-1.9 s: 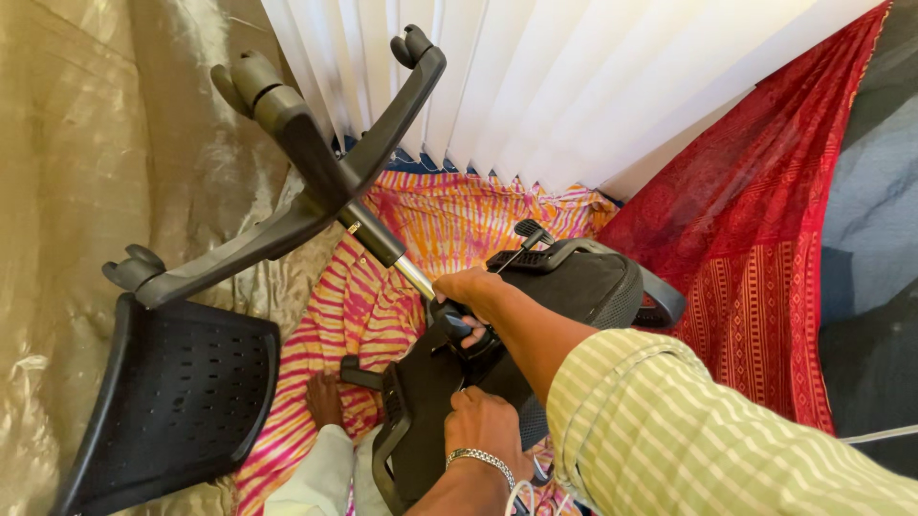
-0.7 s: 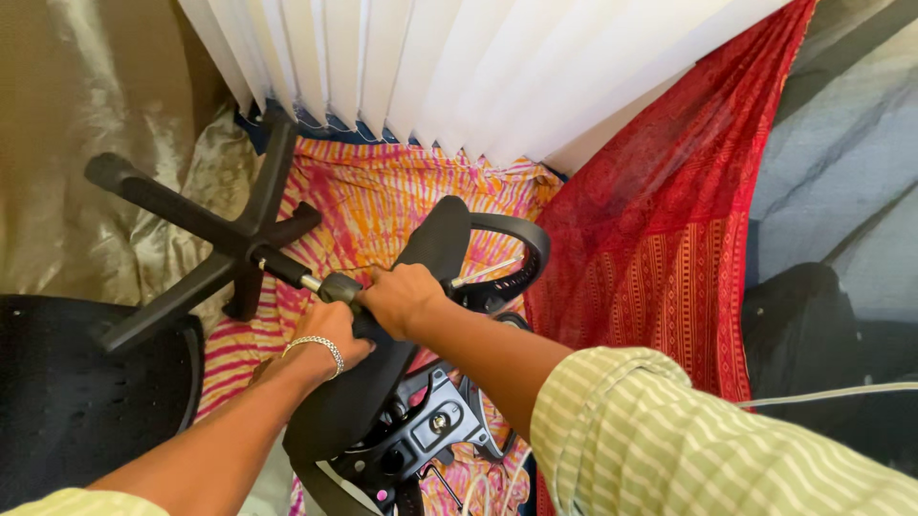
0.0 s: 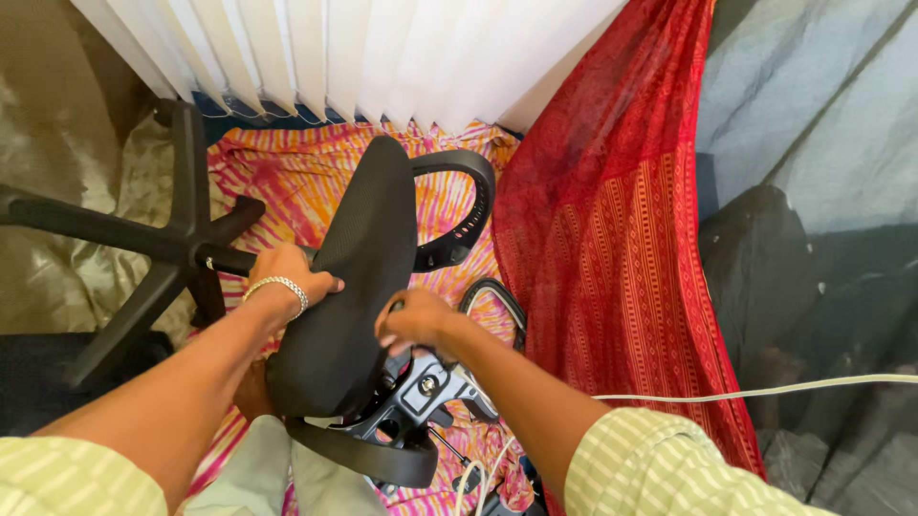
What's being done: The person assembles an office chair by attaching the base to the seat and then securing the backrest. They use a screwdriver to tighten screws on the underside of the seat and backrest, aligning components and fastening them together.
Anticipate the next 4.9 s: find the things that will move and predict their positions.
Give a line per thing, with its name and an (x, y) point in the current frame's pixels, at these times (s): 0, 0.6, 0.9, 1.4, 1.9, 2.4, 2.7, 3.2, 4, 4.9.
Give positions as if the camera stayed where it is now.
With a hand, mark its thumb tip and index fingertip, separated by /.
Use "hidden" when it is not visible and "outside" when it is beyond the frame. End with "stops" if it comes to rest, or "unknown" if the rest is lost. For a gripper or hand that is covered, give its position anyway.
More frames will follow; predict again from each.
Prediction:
black office chair seat with armrests and wheeled base: (344, 287) (369, 290) (367, 290) (376, 277) (388, 282) (374, 279) (374, 281) (382, 308) (374, 308) (365, 347)
black-handled screwdriver: hidden hidden (494, 437) (504, 441) (515, 445) (481, 459) (460, 467) (458, 490) outside hidden
left hand: (337, 285)/(308, 281) (356, 273)/(319, 266) (357, 272)/(331, 266) (366, 374)/(333, 406) (396, 352)/(388, 405) (372, 369)/(365, 381) (372, 365)/(359, 396) (369, 408)/(342, 431) (357, 428)/(334, 446) (363, 411)/(341, 430)
right hand: (380, 332)/(376, 327) (380, 484)/(395, 460) (389, 459)/(402, 441) (389, 423)/(408, 412) (411, 408)/(422, 389) (372, 410)/(387, 398) (426, 413)/(421, 384) (416, 495)/(414, 448) (409, 466)/(405, 449) outside/(389, 472)

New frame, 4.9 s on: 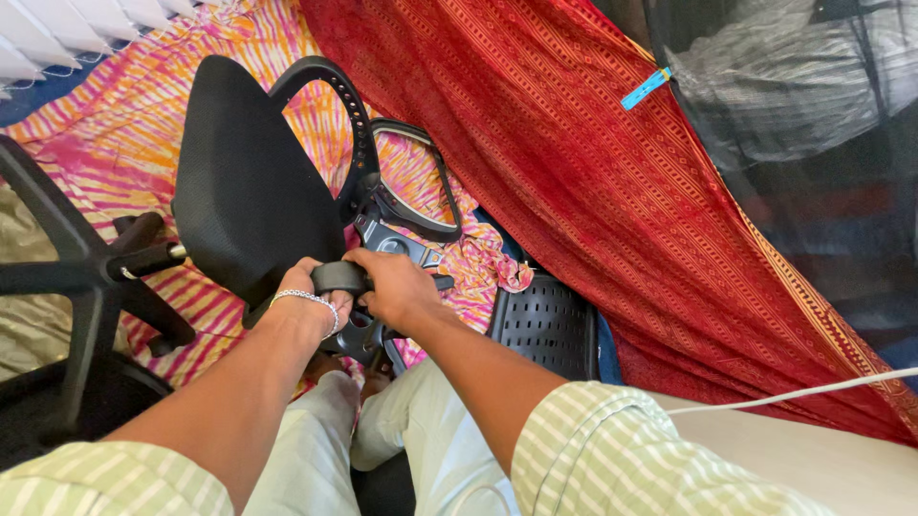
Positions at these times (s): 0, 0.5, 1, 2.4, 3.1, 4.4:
black office chair seat with armrests and wheeled base: (255, 193) (268, 171) (281, 206) (288, 221) (285, 220) (303, 230)
spare chair base with metal mechanism plate: (387, 258) (387, 258) (387, 258) (399, 267) (405, 264) (459, 310)
black-handled screwdriver: hidden hidden (449, 309) hidden (495, 286) hidden
left hand: (324, 261)/(314, 280) (328, 278)/(323, 289) (339, 292)/(341, 301) (342, 312)/(346, 316) (337, 308)/(338, 312) (301, 285)/(300, 297)
right hand: (363, 304)/(347, 260) (365, 305)/(355, 263) (387, 271)/(382, 274) (420, 239)/(439, 215) (432, 239)/(456, 232) (346, 318)/(350, 317)

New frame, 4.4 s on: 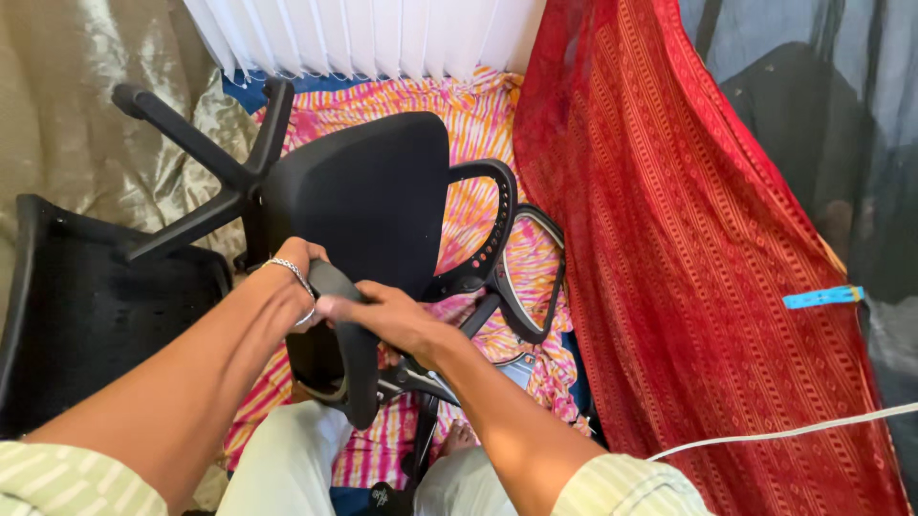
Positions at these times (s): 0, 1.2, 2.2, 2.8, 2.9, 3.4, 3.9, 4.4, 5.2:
black office chair seat with armrests and wheeled base: (356, 215) outside (240, 155) (267, 150) (273, 155) (197, 100) (231, 85) (156, 9) (156, 9)
black-handled screwdriver: hidden hidden (342, 195) (457, 229) (459, 227) (454, 290) (433, 254) (358, 230) (134, 196)
left hand: (328, 263)/(319, 271) (240, 244)/(200, 259) (216, 94)/(156, 106) (90, 89)/(41, 144) (94, 80)/(44, 125) (112, 219)/(50, 251) (129, 146)/(87, 181) (227, 190)/(241, 195) (50, 148)/(57, 190)
right hand: (330, 304)/(342, 312) (137, 182)/(211, 184) (214, 100)/(241, 118) (403, 148)/(419, 154) (411, 153)/(427, 159) (435, 208)/(470, 210) (443, 169)/(452, 187) (355, 140)/(358, 146) (161, 229)/(203, 211)

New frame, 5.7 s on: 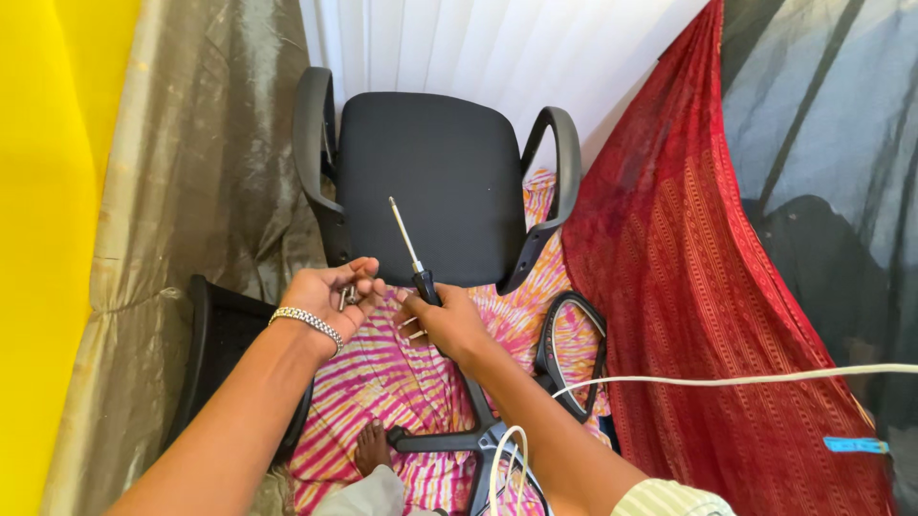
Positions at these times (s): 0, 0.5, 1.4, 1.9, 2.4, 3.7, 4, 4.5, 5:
black-handled screwdriver: (416, 265) (451, 278) (465, 223) (467, 216) (455, 207) (417, 269) (330, 297) (266, 337) (256, 338)
small silver screw: (353, 295) (381, 313) (384, 267) (387, 271) (377, 274) (392, 324) (326, 355) hidden hidden
small silver screw: (343, 300) (368, 320) (360, 273) (364, 279) (356, 280) (379, 332) (319, 362) hidden hidden
left hand: (353, 269)/(364, 261) (385, 290)/(392, 271) (375, 238)/(388, 225) (381, 244)/(393, 227) (367, 253)/(384, 226) (383, 310)/(389, 290) (306, 345)/(314, 328) (226, 373)/(217, 387) (237, 366)/(196, 377)
right hand: (401, 294)/(402, 306) (429, 310)/(421, 290) (431, 247)/(412, 228) (433, 237)/(416, 226) (421, 231)/(402, 229) (406, 302)/(400, 301) (332, 328)/(333, 329) (249, 358)/(245, 366) (241, 353)/(244, 359)

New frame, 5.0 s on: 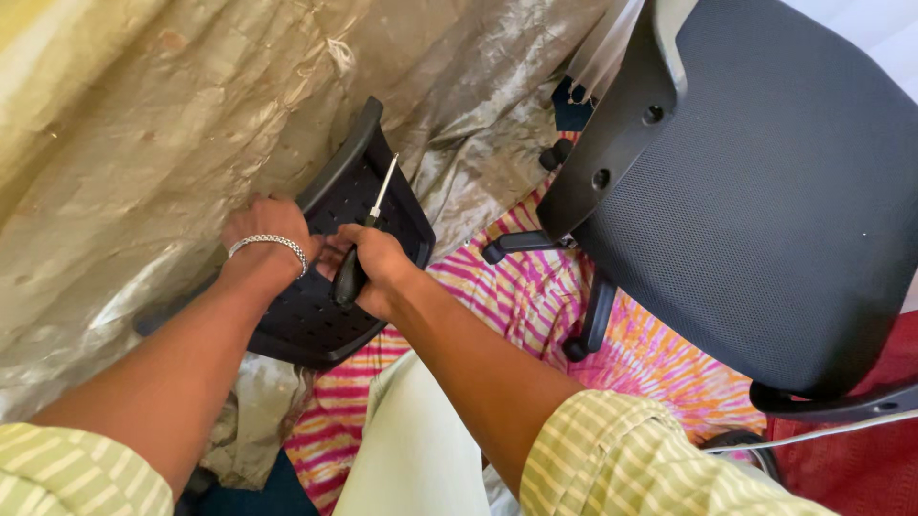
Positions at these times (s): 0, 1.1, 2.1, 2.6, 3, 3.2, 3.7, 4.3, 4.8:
black perforated chair backrest: (313, 258) hidden hidden hidden hidden hidden hidden hidden outside
black-handled screwdriver: (367, 229) (594, 298) hidden hidden outside outside outside outside (840, 422)
left hand: (321, 241)/(275, 213) (496, 259)/(366, 217) unknown
right hand: (339, 229)/(336, 240) (502, 270)/(488, 291) unknown

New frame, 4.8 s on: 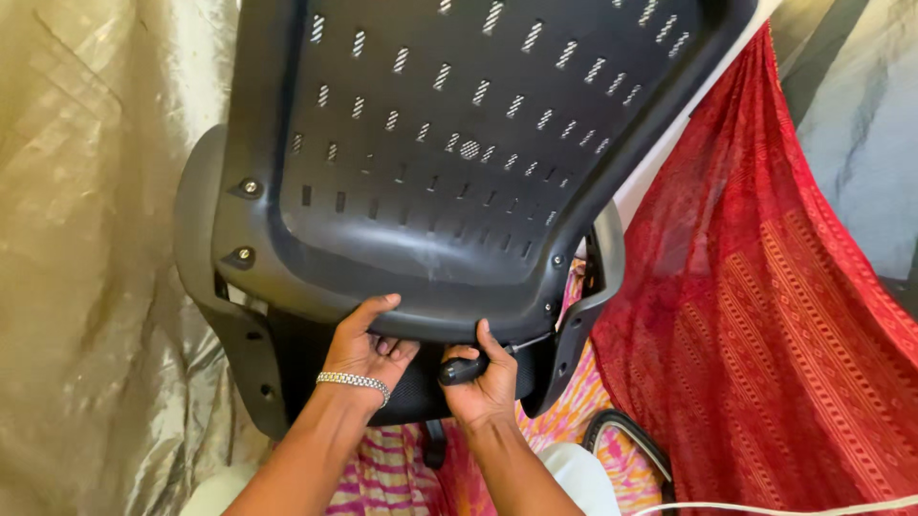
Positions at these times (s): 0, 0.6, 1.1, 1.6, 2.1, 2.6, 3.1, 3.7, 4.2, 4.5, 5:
black perforated chair backrest: (452, 143) (440, 218) (446, 256) (461, 231) (462, 243) (454, 247) (456, 238) (438, 343) stops
black-handled screwdriver: (485, 360) (486, 346) (515, 320) (505, 307) (509, 323) (514, 328) (521, 333) (455, 360) (477, 371) (462, 363) (404, 308)
small silver screw: hidden hidden hidden hidden hidden hidden (429, 351) (435, 367) (427, 381) (417, 372) (389, 321)
left hand: (392, 297)/(372, 316) (411, 297)/(401, 313) (405, 299)/(402, 338) (399, 258)/(375, 293) (396, 286)/(386, 318) (398, 291)/(417, 316) (393, 324)/(445, 321) (391, 326)/(463, 336) (403, 347)/(421, 328) (404, 352)/(412, 349) (202, 279)/(220, 270)
right hand: (481, 322)/(477, 320) (505, 304)/(495, 304) (531, 283)/(519, 284) (523, 270)/(515, 277) (513, 288)/(513, 287) (518, 286)/(514, 284) (532, 292)/(522, 301) (426, 385)/(439, 366) (428, 387)/(443, 370) (412, 376)/(429, 369) (382, 321)/(403, 315)

